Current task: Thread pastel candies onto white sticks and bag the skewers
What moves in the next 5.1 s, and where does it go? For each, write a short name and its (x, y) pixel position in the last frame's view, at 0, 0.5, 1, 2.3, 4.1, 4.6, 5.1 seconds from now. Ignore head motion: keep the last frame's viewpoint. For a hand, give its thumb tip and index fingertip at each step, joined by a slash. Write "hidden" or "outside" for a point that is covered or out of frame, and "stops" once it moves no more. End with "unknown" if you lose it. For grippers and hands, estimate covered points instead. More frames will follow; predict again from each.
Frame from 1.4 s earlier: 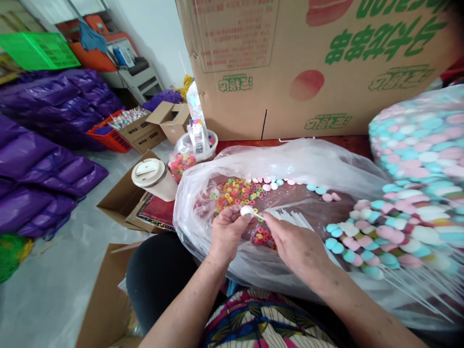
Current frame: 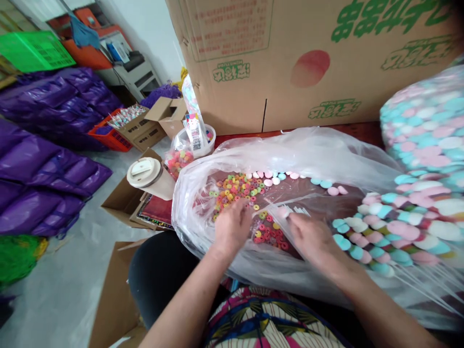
white stick: (289, 217) (287, 229) (278, 229) (289, 219) (292, 193) (290, 216) (281, 216)
pink and white macaron candy: (283, 212) (280, 224) (272, 226) (285, 215) (287, 186) (285, 202) (277, 206)
pink and white macaron candy: hidden hidden hidden hidden (269, 189) (257, 212) (265, 219)
left hand: (257, 214)/(259, 208) (255, 205)/(255, 207) (251, 212)/(249, 208) (258, 204)/(260, 204) (270, 186)/(268, 187) (257, 210)/(253, 210) (279, 230)/(277, 222)
right hand: (287, 224)/(282, 229) (291, 233)/(288, 241) (283, 236)/(278, 238) (292, 225)/(289, 235) (286, 196)/(284, 196) (277, 217)/(280, 224) (267, 216)/(271, 220)

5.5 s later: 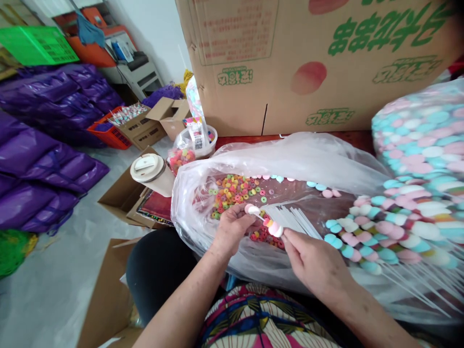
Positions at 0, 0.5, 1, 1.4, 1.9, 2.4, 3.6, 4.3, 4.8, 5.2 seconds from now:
white stick: (282, 234) (281, 231) (286, 217) (279, 218) (281, 216) (287, 223) (281, 225) (276, 231) (276, 235) (270, 237)
pink and white macaron candy: (276, 229) (274, 225) (279, 208) (273, 209) (276, 206) (279, 220) (274, 220) (270, 228) (271, 232) (265, 232)
pink and white macaron candy: (252, 209) (253, 210) (268, 218) (268, 219) (268, 216) (255, 211) (266, 210) (262, 220) (261, 224) (255, 224)
left hand: (259, 216)/(256, 211) (257, 211)/(255, 212) (268, 214)/(273, 215) (267, 213)/(266, 214) (266, 217)/(267, 214) (262, 213)/(255, 210) (258, 218)/(253, 203) (258, 211)/(260, 209) (236, 212)/(236, 213) (243, 211)/(239, 211)
right hand: (286, 238)/(284, 245) (285, 236)/(282, 241) (273, 218)/(273, 225) (271, 223)/(272, 229) (272, 218)/(275, 227) (287, 229)/(286, 242) (274, 228)/(274, 240) (275, 232)/(275, 244) (275, 239)/(278, 251) (273, 239)/(272, 250)

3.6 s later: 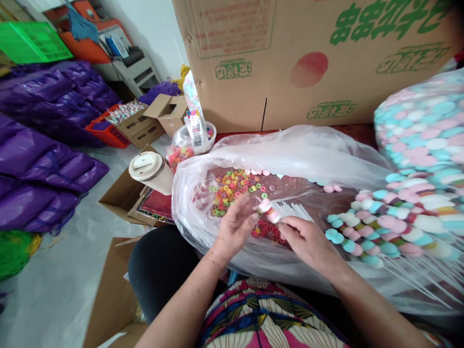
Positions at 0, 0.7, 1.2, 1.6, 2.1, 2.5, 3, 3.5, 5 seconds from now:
white stick: (280, 220) (275, 227) (275, 231) (269, 233) (285, 222) (274, 231) (271, 232) (274, 212) (304, 201)
pink and white macaron candy: (273, 216) (269, 224) (270, 227) (264, 228) (279, 217) (268, 226) (264, 227) (269, 209) (303, 195)
pink and white macaron candy: (265, 206) (260, 216) (260, 220) (254, 220) (272, 208) (258, 217) (254, 219) (262, 202) (302, 181)
left hand: (256, 215)/(251, 200) (257, 207)/(259, 205) (235, 209)/(235, 210) (242, 208)/(238, 208) (234, 201)/(233, 204) (235, 210)/(233, 201) (244, 209)/(242, 204) (255, 193)/(257, 187) (263, 185)/(260, 180)
right hand: (273, 224)/(274, 236) (274, 228)/(274, 240) (274, 234)/(278, 247) (272, 235)/(272, 245) (280, 224)/(286, 239) (274, 233)/(278, 246) (276, 237)/(272, 239) (278, 217)/(272, 221) (288, 197)/(283, 195)

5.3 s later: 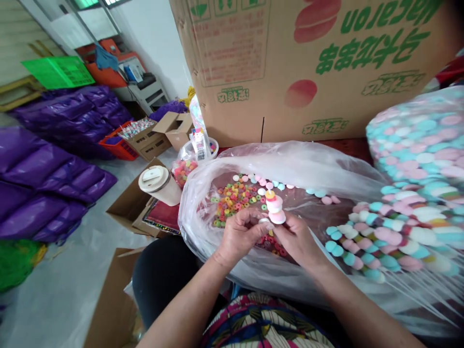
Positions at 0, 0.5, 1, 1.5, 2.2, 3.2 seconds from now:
white stick: (280, 222) (279, 221) (275, 220) (282, 244) (276, 244) (249, 239)
pink and white macaron candy: (278, 217) (279, 214) (271, 214) (276, 239) (270, 239) (246, 235)
pink and white macaron candy: (275, 204) (280, 199) (265, 201) (264, 228) (259, 230) (239, 227)
pink and white macaron candy: (265, 223) (259, 224) (251, 216) (244, 214) (248, 220) (234, 218)
left hand: (274, 226)/(263, 222) (268, 231)/(260, 220) (252, 218)/(247, 215) (247, 216)/(242, 211) (246, 226)/(248, 216) unknown
right hand: (268, 221)/(263, 220) (264, 222)/(260, 226) (269, 226)/(270, 232) (286, 249)/(283, 257) (289, 252)/(280, 251) (257, 251)/(250, 245)

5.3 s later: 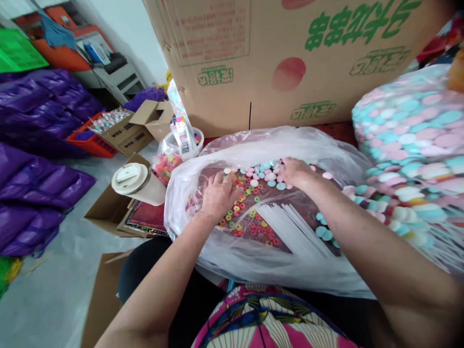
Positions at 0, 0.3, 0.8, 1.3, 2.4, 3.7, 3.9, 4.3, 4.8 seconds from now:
white stick: hidden hidden hidden hidden (279, 224) (254, 212) (259, 215) (255, 219) (261, 226)
blue and white macaron candy: hidden hidden hidden hidden (254, 201) (246, 207) (247, 209) (244, 211) (255, 223)
left hand: (240, 191)/(234, 180) (260, 220)/(259, 221) (247, 241)/(252, 240) (244, 204)/(246, 208) (257, 205)/(250, 194) (255, 212)/(249, 202) (249, 215)/(246, 207) (245, 219)/(244, 209) (253, 228)/(255, 219)
right hand: (280, 171)/(281, 171) (292, 214)/(289, 214) (256, 233)/(250, 232) (300, 209)/(300, 216) (255, 196)/(259, 204) (263, 226)/(257, 217) (271, 225)/(261, 221) (265, 229)/(256, 221) (274, 235)/(266, 235)

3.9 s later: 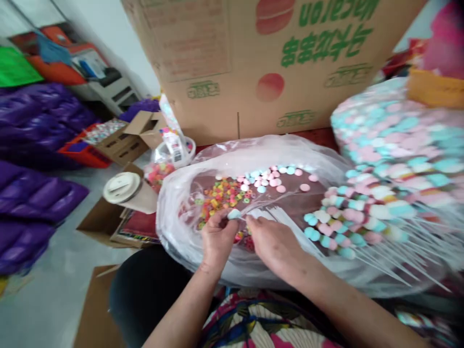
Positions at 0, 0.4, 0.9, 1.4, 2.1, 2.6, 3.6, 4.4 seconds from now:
white stick: (246, 218) (243, 223) (249, 230) (263, 231) (266, 221) (257, 226) (265, 223) (260, 233)
blue and white macaron candy: (234, 214) (232, 216) (243, 227) (258, 227) (261, 217) (252, 223) (259, 220) (253, 230)
yellow candy ring: hidden hidden hidden (225, 212) (256, 214) (247, 219) (253, 216) (247, 226)
left hand: (236, 219)/(233, 211) (233, 223)/(232, 213) (241, 232)/(244, 223) (227, 214)/(226, 218) (233, 212)/(236, 214) (228, 210)/(226, 212) (228, 217)/(226, 220) (228, 214)/(225, 216)
right hand: (257, 228)/(249, 224) (251, 232)/(244, 224) (261, 237)/(255, 238) (264, 233)/(265, 240) (267, 224)/(273, 237) (260, 228)/(259, 235) (264, 228)/(274, 241) (264, 236)/(262, 245)

